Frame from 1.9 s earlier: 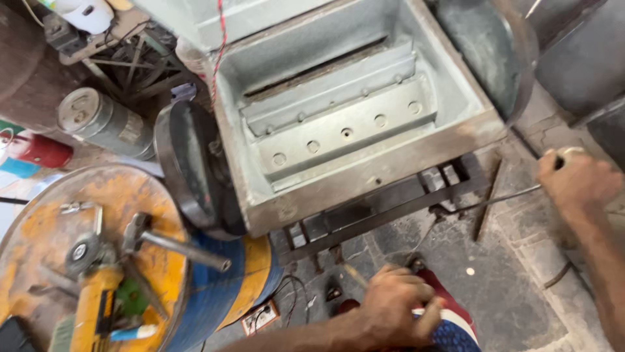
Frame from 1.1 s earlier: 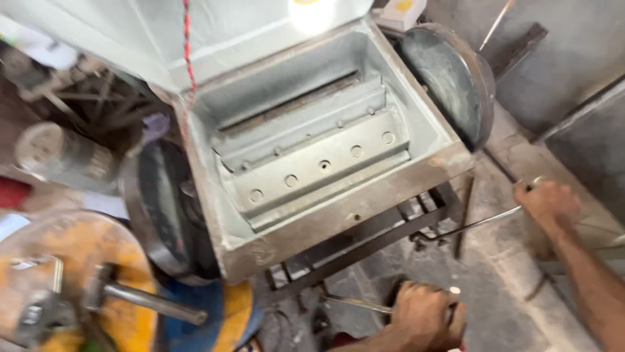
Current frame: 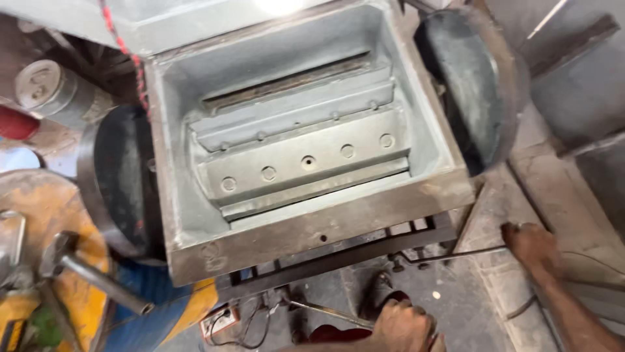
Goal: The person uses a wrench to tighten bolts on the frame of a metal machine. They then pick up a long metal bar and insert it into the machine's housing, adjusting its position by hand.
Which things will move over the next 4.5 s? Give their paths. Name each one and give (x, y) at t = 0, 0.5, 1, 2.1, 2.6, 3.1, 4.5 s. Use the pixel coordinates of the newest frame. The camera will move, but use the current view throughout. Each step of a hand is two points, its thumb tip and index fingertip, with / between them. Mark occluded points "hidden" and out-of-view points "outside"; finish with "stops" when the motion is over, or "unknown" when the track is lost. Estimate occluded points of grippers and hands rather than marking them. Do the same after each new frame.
silver offset ring wrench: (347, 318) (359, 294) (341, 294) (351, 282) (299, 314) outside (301, 327)
dark steel ring wrench: (464, 254) (468, 243) (459, 250) (470, 245) (489, 281) (423, 345) (367, 282)
left hand: (438, 336)/(423, 330) (444, 307)/(429, 303) (434, 307)/(425, 306) (416, 298)/(414, 293) outside outside (225, 315)/(224, 307)
right hand: (506, 222)/(516, 232) (512, 215)/(520, 222) (493, 220)/(499, 234) (501, 226)/(519, 238) (537, 269)/(532, 259) (453, 343)/(442, 335) (410, 265)/(406, 253)

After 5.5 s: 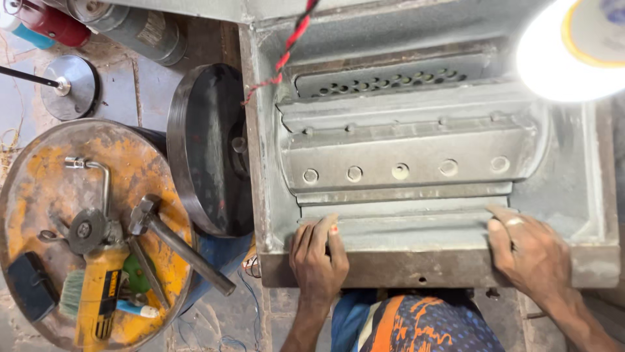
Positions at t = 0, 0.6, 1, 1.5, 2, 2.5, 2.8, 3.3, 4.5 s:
silver offset ring wrench: hidden hidden hidden hidden hidden hidden hidden (363, 285) (399, 310)
left hand: (332, 229)/(333, 215) (301, 258)/(299, 222) (305, 263)/(291, 223) (307, 255)/(300, 220) (326, 242)/(316, 223) (448, 330)/(454, 321) (374, 299)/(371, 292) (361, 286)/(359, 278) (345, 279)/(352, 280)
right hand: (496, 223)/(494, 208) (546, 222)/(541, 200) unknown

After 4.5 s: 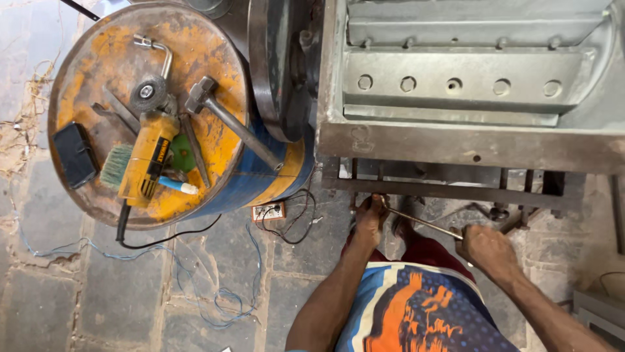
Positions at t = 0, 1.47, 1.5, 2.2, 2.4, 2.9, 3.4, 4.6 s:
silver offset ring wrench: (427, 224) (414, 215) (415, 216) (419, 224) (421, 225) (427, 221) (418, 219) (412, 214)
right hand: (466, 238)/(476, 245) (435, 218)/(442, 221) (435, 217)/(440, 218) (450, 241)/(448, 236) (452, 244)/(452, 238) (465, 244)/(470, 241) (449, 232)/(455, 233) (430, 223)/(433, 219)

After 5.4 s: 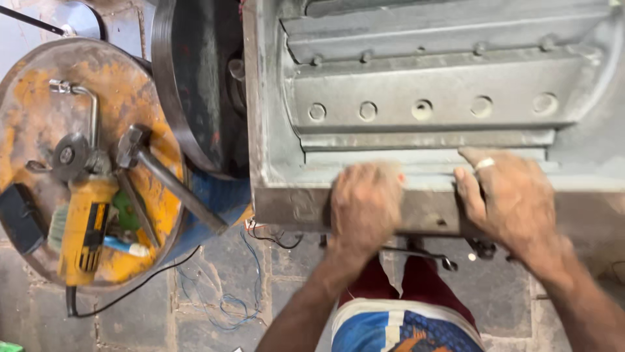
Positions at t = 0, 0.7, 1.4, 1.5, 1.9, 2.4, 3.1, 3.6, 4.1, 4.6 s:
dark steel ring wrench: (468, 225) (468, 225) (468, 225) (468, 225) (468, 225) (468, 225) (468, 225) (468, 225) (482, 221) (490, 248)
left hand: (404, 183)/(393, 176) (425, 186)/(408, 166) (418, 174)/(412, 162) (418, 173)/(412, 161) (418, 172)/(411, 161) (418, 166)/(414, 153) (424, 186)/(426, 166) (480, 251)/(476, 234) (501, 234)/(489, 227) (392, 223)/(371, 234)
right hand: (461, 167)/(467, 146) (457, 187)/(456, 178) (474, 180)/(468, 172) (461, 178)/(457, 164) (428, 175)/(435, 151) (435, 173)/(443, 150) (447, 181)/(450, 162) (524, 254)/(522, 244) (478, 237)/(480, 229) (482, 244)/(484, 240)

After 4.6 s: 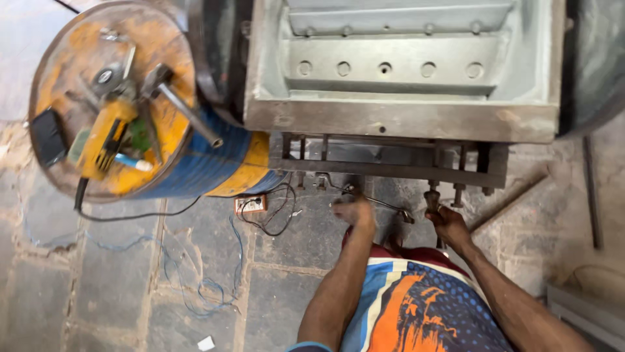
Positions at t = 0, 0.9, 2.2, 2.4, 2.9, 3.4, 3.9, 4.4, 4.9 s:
dark steel ring wrench: (436, 220) (431, 227) (439, 196) (436, 197) (437, 200) (442, 182) stops
left hand: (356, 188)/(338, 198) (329, 175)/(323, 174) (332, 179)/(325, 176) (331, 180)/(325, 176) (346, 191)/(322, 174) (510, 225)/(520, 209) outside outside outside
right hand: (428, 214)/(431, 214) (428, 226)/(430, 228) (433, 201)/(437, 199) (428, 196)/(431, 193) (427, 200)/(437, 195) (510, 226)/(511, 220) outside outside outside

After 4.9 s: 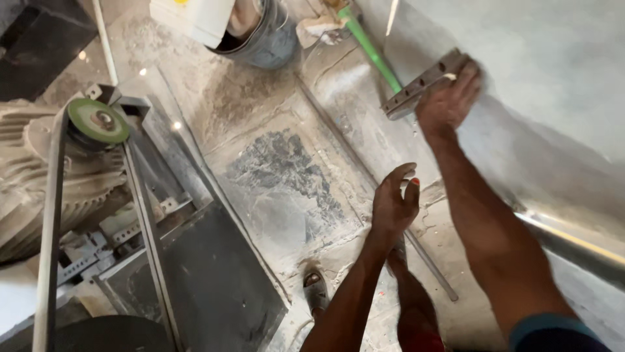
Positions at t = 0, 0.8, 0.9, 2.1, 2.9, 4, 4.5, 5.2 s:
long metal bar with holes: (424, 84) (472, 145) (472, 184) outside outside outside outside outside
left hand: (416, 181)/(412, 163) (414, 289)/(412, 276) (401, 293)/(401, 279) outside outside outside outside outside
right hand: (432, 90)/(464, 60) (483, 154)/(495, 159) (494, 187)/(509, 191) outside outside outside outside outside

